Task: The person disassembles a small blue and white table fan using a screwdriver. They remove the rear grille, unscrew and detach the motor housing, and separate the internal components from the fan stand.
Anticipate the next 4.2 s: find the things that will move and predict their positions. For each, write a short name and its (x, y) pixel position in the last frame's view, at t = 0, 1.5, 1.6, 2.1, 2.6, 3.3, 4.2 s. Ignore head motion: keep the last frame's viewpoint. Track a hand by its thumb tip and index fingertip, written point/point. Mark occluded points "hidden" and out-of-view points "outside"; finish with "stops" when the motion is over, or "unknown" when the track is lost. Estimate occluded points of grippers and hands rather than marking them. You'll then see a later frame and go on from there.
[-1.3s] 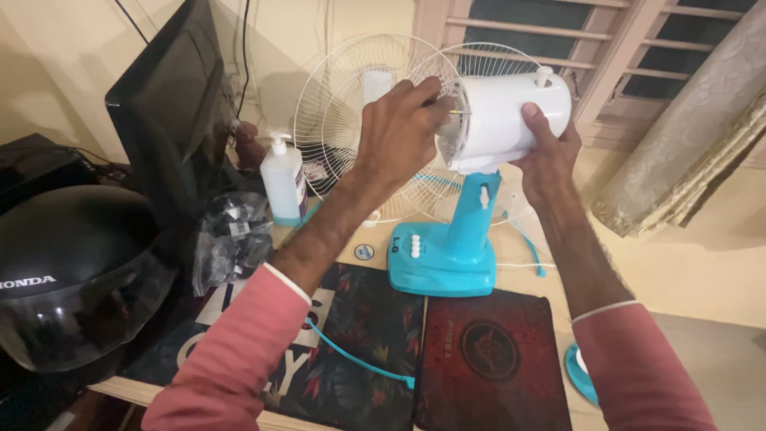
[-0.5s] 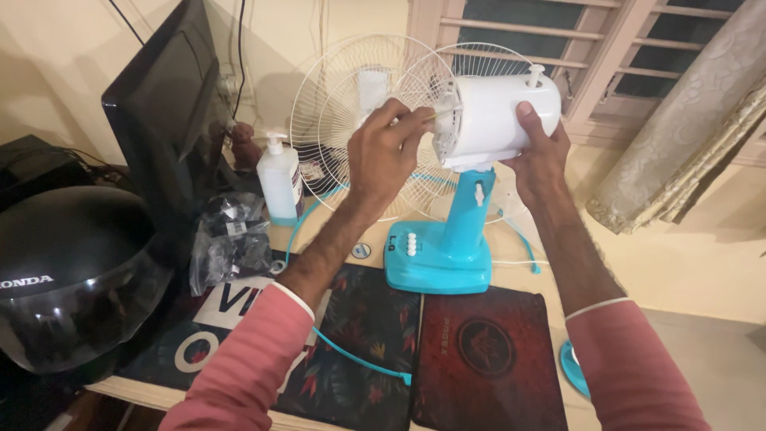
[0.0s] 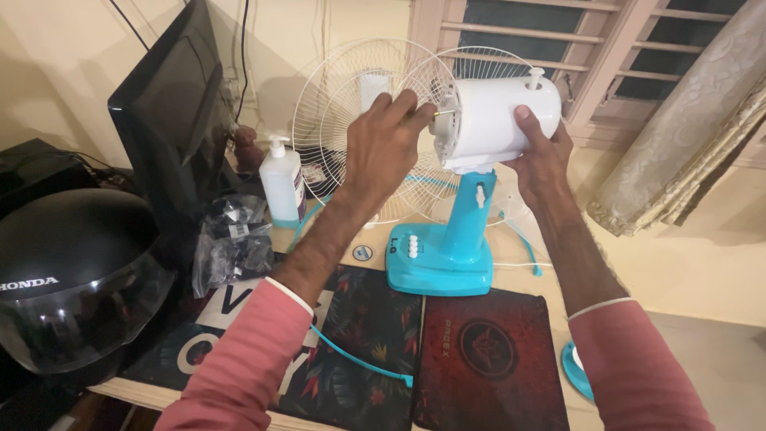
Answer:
yellow-handled screwdriver: (431, 115) (426, 132) (423, 129) (430, 115) stops
left hand: (412, 122)/(431, 109) (433, 141)/(433, 124) (430, 138)/(430, 122) (428, 124)/(432, 107) (428, 126)/(434, 109) (423, 122)/(433, 108) (420, 120)/(429, 113)

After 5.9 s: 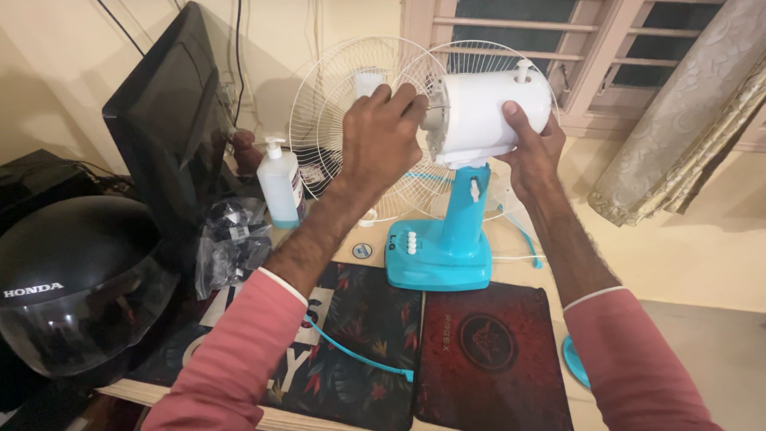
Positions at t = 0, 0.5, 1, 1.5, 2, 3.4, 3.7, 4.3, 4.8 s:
yellow-handled screwdriver: (425, 109) (422, 110) (404, 121) (387, 131) (371, 141) hidden hidden hidden (395, 125)
left hand: (408, 124)/(419, 105) (416, 115)/(425, 106) (445, 107)/(438, 115) (447, 106)/(434, 107) (450, 106)/(434, 112) (423, 114)/(443, 102) (436, 103)/(446, 91) (415, 84)/(414, 80) (427, 131)/(413, 99)

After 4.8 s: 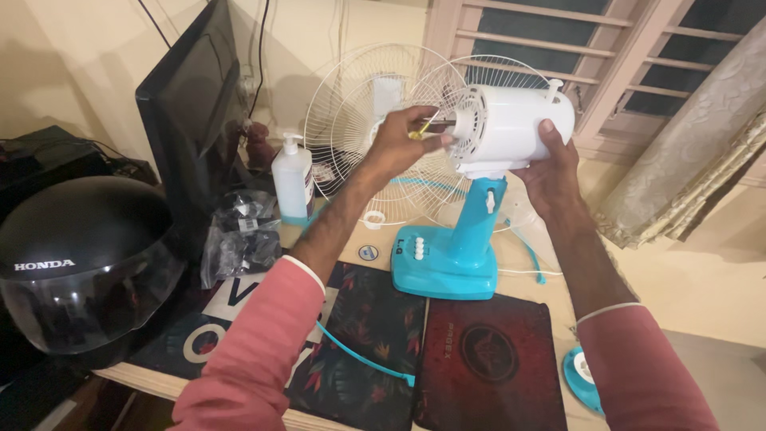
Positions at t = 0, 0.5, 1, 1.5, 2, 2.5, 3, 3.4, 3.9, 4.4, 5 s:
yellow-handled screwdriver: (420, 132) (426, 158) (425, 155) (424, 153) (429, 163) (425, 130) (440, 121) (440, 126) (463, 122) stops
left hand: (452, 140)/(440, 108) (465, 176)/(443, 139) (460, 179)/(440, 145) (459, 176)/(437, 135) (454, 175)/(434, 131) (435, 124)/(429, 104) (461, 120)/(466, 113) (460, 124)/(466, 117) (461, 126)/(467, 120) (458, 123)/(464, 117) (455, 119)/(466, 113)

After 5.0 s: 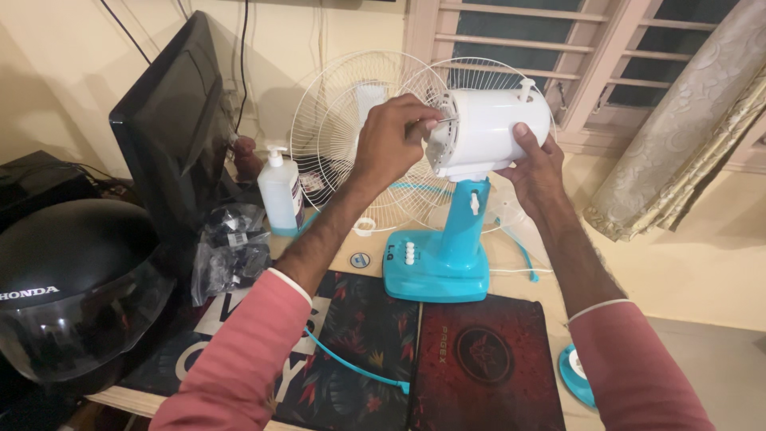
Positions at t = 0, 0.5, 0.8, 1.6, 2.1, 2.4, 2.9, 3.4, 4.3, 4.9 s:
yellow-handled screwdriver: (434, 122) (445, 116) (447, 119) (446, 118) (449, 118) (451, 116) (452, 117) (453, 119) (431, 123) (379, 128)
left hand: (430, 123)/(440, 117) (428, 131)/(439, 120) (441, 141)/(448, 117) (441, 122)/(449, 118) (436, 124)/(450, 118) (435, 131)/(446, 120) (437, 131)/(447, 125) (439, 130)/(456, 119) (458, 120)/(443, 126) (462, 123)/(438, 132)

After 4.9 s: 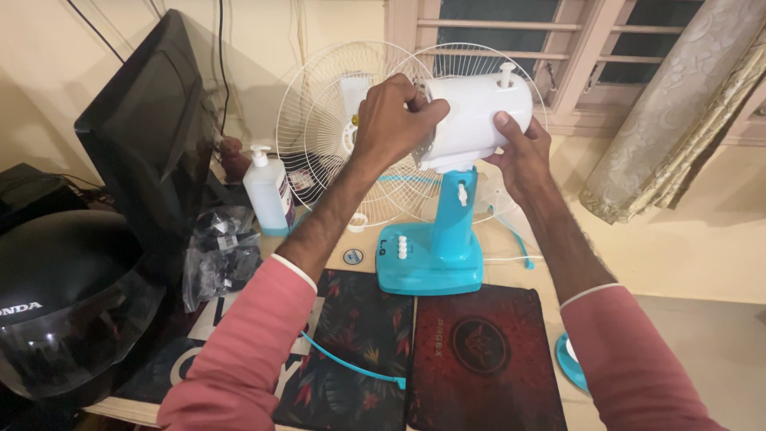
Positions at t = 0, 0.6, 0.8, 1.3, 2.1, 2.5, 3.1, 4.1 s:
yellow-handled screwdriver: (357, 120) (350, 118) (348, 118) (342, 117) hidden hidden hidden (386, 157)
left hand: (441, 109)/(418, 121) (427, 123)/(418, 106) (422, 119)/(413, 89) (426, 126)/(412, 107) (419, 129)/(406, 101) (423, 130)/(409, 102) (400, 93)/(413, 112) (401, 108)/(414, 108)

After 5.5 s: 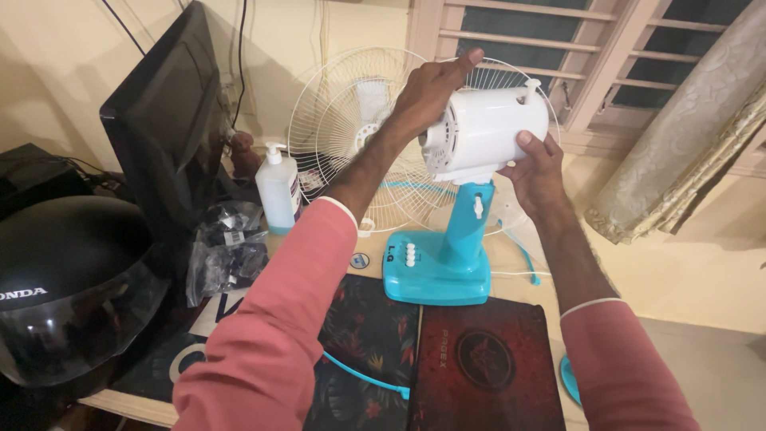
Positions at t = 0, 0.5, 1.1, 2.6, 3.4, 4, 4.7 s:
blue and white table fan: (474, 193) (472, 190) (473, 189) (458, 212) (456, 212) (458, 212) (460, 216)
yellow-handled screwdriver: hidden hidden hidden hidden (433, 219) (494, 202) (552, 151)
left hand: (477, 55)/(468, 89) (442, 88)/(443, 108) (430, 103)/(411, 132) (418, 104)/(406, 165) (414, 167)/(432, 165) (424, 144)/(419, 123) (452, 158)/(454, 117)
right hand: (523, 136)/(512, 118) (530, 134)/(521, 110) (467, 200)/(492, 154) (454, 235)/(437, 193) (458, 224)/(470, 210) (498, 214)/(501, 206) (504, 141)/(518, 122)

